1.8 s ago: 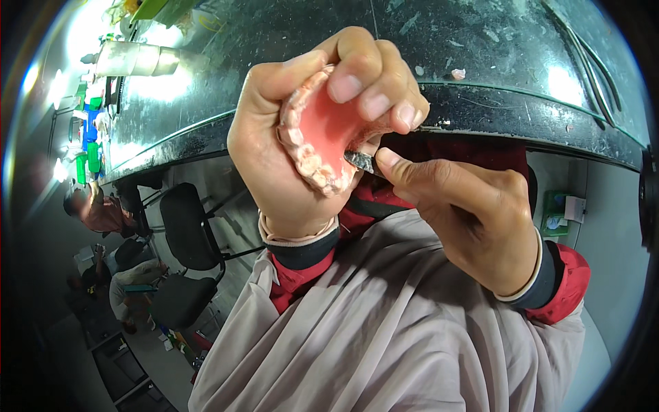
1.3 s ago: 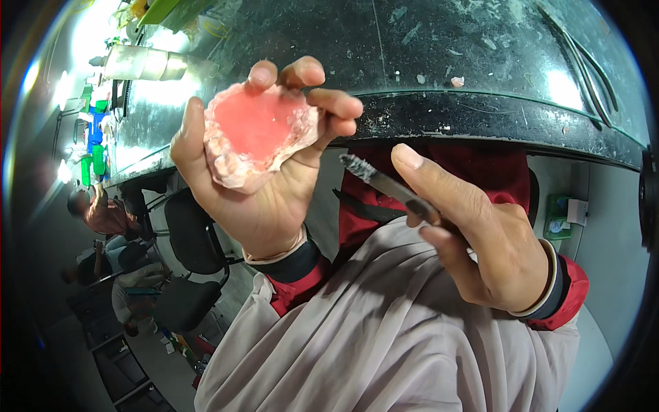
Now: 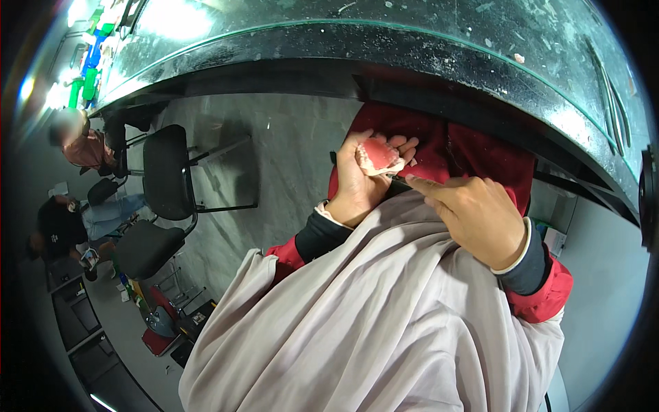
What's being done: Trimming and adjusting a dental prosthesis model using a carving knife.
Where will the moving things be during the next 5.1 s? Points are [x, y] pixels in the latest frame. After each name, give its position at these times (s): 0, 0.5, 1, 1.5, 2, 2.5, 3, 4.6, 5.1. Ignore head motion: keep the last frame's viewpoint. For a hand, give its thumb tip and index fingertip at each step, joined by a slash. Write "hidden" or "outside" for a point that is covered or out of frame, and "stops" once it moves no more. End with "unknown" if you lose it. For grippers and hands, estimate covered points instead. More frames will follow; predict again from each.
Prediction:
pink dental prosthesis model: [378, 157] [379, 160] [388, 170] [395, 149] [397, 155] [388, 159] [378, 162] [449, 214] [436, 195]
wooden-handled carving knife: [403, 180] [404, 177] hidden hidden hidden [391, 168] hidden [457, 240] [442, 213]
left hand: [367, 130]/[383, 141] [368, 136]/[384, 143] [373, 148]/[387, 157] [383, 127]/[390, 141] [382, 136]/[393, 145] unknown
right hand: [440, 204]/[417, 177] [443, 202]/[418, 176] [442, 205]/[414, 186] [423, 184]/[411, 172] [426, 183]/[403, 172] [417, 191]/[399, 170] [413, 202]/[399, 170] [486, 281]/[472, 244] [454, 258]/[452, 212]

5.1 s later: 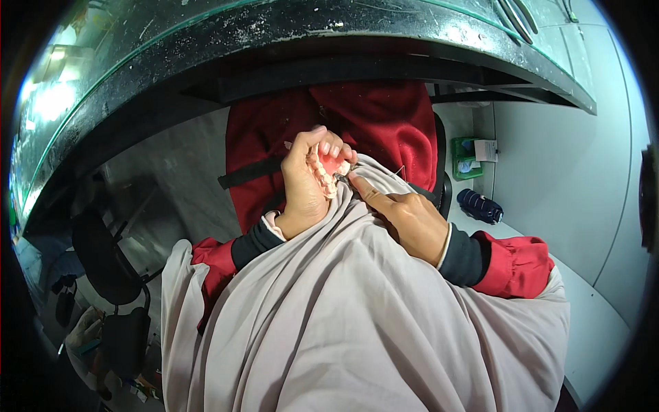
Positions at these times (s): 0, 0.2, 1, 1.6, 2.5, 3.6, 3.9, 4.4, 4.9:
pink dental prosthesis model: [327, 167] [326, 165] [343, 160] [323, 155] [313, 170] [255, 158] [244, 159] [242, 162] [293, 122]
wooden-handled carving knife: [346, 180] [342, 176] [357, 162] [346, 156] [452, 192] [409, 237] [332, 231] [330, 210] [319, 166]
left hand: [319, 125]/[320, 152] [315, 128]/[318, 149] [305, 117]/[334, 144] [295, 115]/[307, 141] [273, 98]/[296, 128] [223, 79]/[278, 77] [204, 83]/[273, 60] [178, 93]/[294, 111] [252, 85]/[321, 85]
right hand: [381, 217]/[356, 175] [375, 211]/[350, 172] [370, 201]/[363, 163] [356, 195]/[351, 156] [439, 227]/[457, 217] [408, 290]/[410, 206] [401, 246]/[340, 217] [430, 237]/[347, 198] [367, 194]/[335, 169]

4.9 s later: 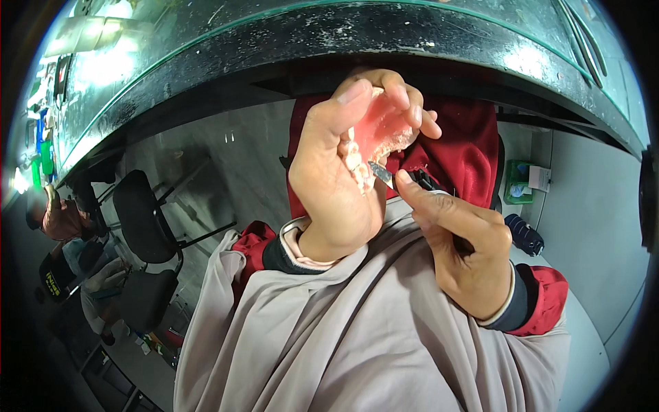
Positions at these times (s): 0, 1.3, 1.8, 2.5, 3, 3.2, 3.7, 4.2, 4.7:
pink dental prosthesis model: [375, 136] [416, 149] [381, 151] [399, 170] [393, 172] [399, 175] [422, 153] [470, 175] hidden
wooden-handled carving knife: [387, 177] [421, 183] [437, 195] [435, 224] [436, 211] [451, 202] [430, 185] [558, 215] hidden
left hand: [338, 92]/[407, 103] [373, 100]/[439, 118] [341, 96]/[391, 115] [354, 94]/[436, 128] [340, 106]/[433, 130] [350, 119]/[439, 139] [409, 117]/[441, 144] [463, 130]/[491, 160] unknown
right hand: [428, 213]/[402, 184] [450, 220]/[440, 204] [450, 220]/[439, 194] [462, 243]/[453, 220] [469, 232]/[464, 213] [483, 227]/[476, 206] [464, 210]/[454, 192] [521, 248]/[527, 203] unknown

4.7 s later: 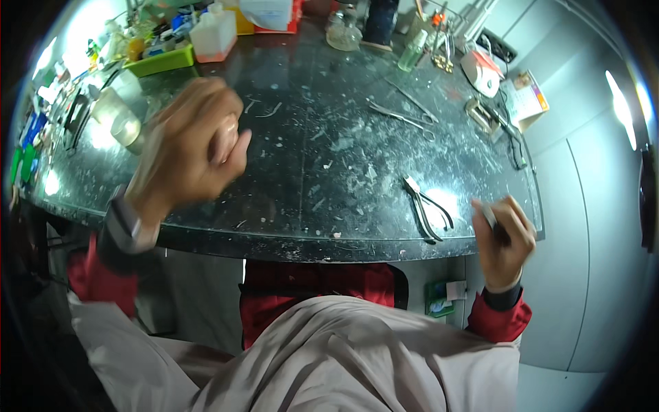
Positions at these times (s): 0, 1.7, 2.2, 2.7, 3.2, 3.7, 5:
pink dental prosthesis model: [226, 141] [267, 58] [270, 51] [268, 45] [246, 30] [238, 15] [191, 150]
wooden-handled carving knife: [492, 219] [347, 126] stops
pink toothbrush: hidden [466, 4] [452, 14] [451, 16] [340, 56] [325, 39] hidden
left hand: [181, 134]/[178, 117] [239, 23]/[295, 52] [231, 12]/[305, 52] [239, 2]/[297, 53] outside/[266, 20] outside/[260, 7] [158, 132]/[201, 125]
right hand: [471, 218]/[476, 208] outside outside outside [362, 67]/[346, 54] [354, 61]/[338, 41] [429, 9]/[430, 1]

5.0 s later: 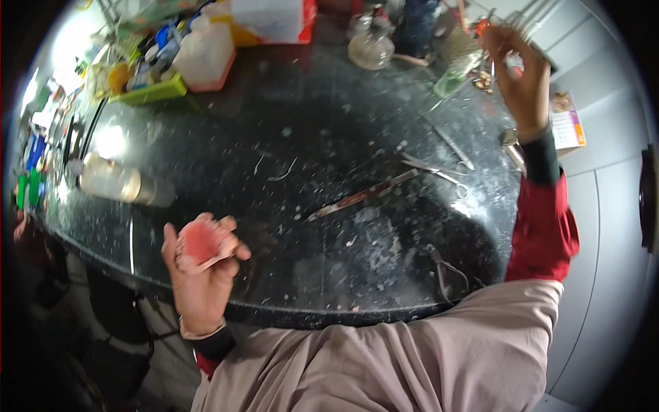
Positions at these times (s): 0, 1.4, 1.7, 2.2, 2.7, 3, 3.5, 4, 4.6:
pink dental prosthesis model: [204, 243] [197, 263] [200, 264] [198, 260] [214, 283] [245, 310] [275, 351] [291, 353] [296, 348]
thin metal carving tool: hidden hidden hidden hidden hidden [446, 361] [400, 361] [359, 356] [347, 351]
left hand: [164, 225]/[209, 213] [206, 262]/[196, 243] [212, 261]/[200, 243] [206, 260]/[199, 238] [177, 276]/[220, 255] [191, 293]/[257, 283] [261, 365]/[286, 334] [289, 359]/[295, 344] [296, 354]/[290, 343]
right hand: [484, 44]/[486, 32] [438, 63]/[445, 62] [430, 64]/[442, 70] [441, 30]/[459, 31] [613, 147]/[600, 131] [494, 319]/[491, 303] [384, 360]/[375, 348] [355, 370]/[341, 349] [349, 349]/[326, 338]

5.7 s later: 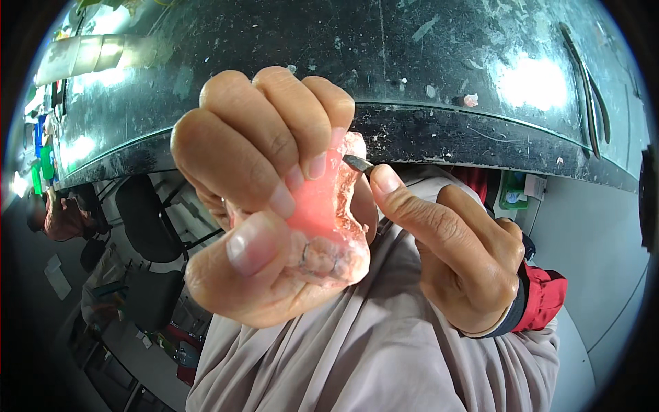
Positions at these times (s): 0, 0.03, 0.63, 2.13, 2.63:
pink dental prosthesis model: [317, 211] [301, 227] [260, 222] [268, 204] [449, 254]
thin metal carving tool: [364, 168] [357, 173] [430, 197] [489, 243] [563, 251]
left hand: [265, 316]/[262, 231] [257, 320]/[256, 233] [179, 179]/[206, 187] [191, 125]/[207, 138] [472, 231]/[375, 204]
right hand: [427, 229]/[388, 179] [427, 228]/[389, 180] [490, 215]/[473, 176] [454, 265]/[424, 232] [474, 263]/[511, 234]

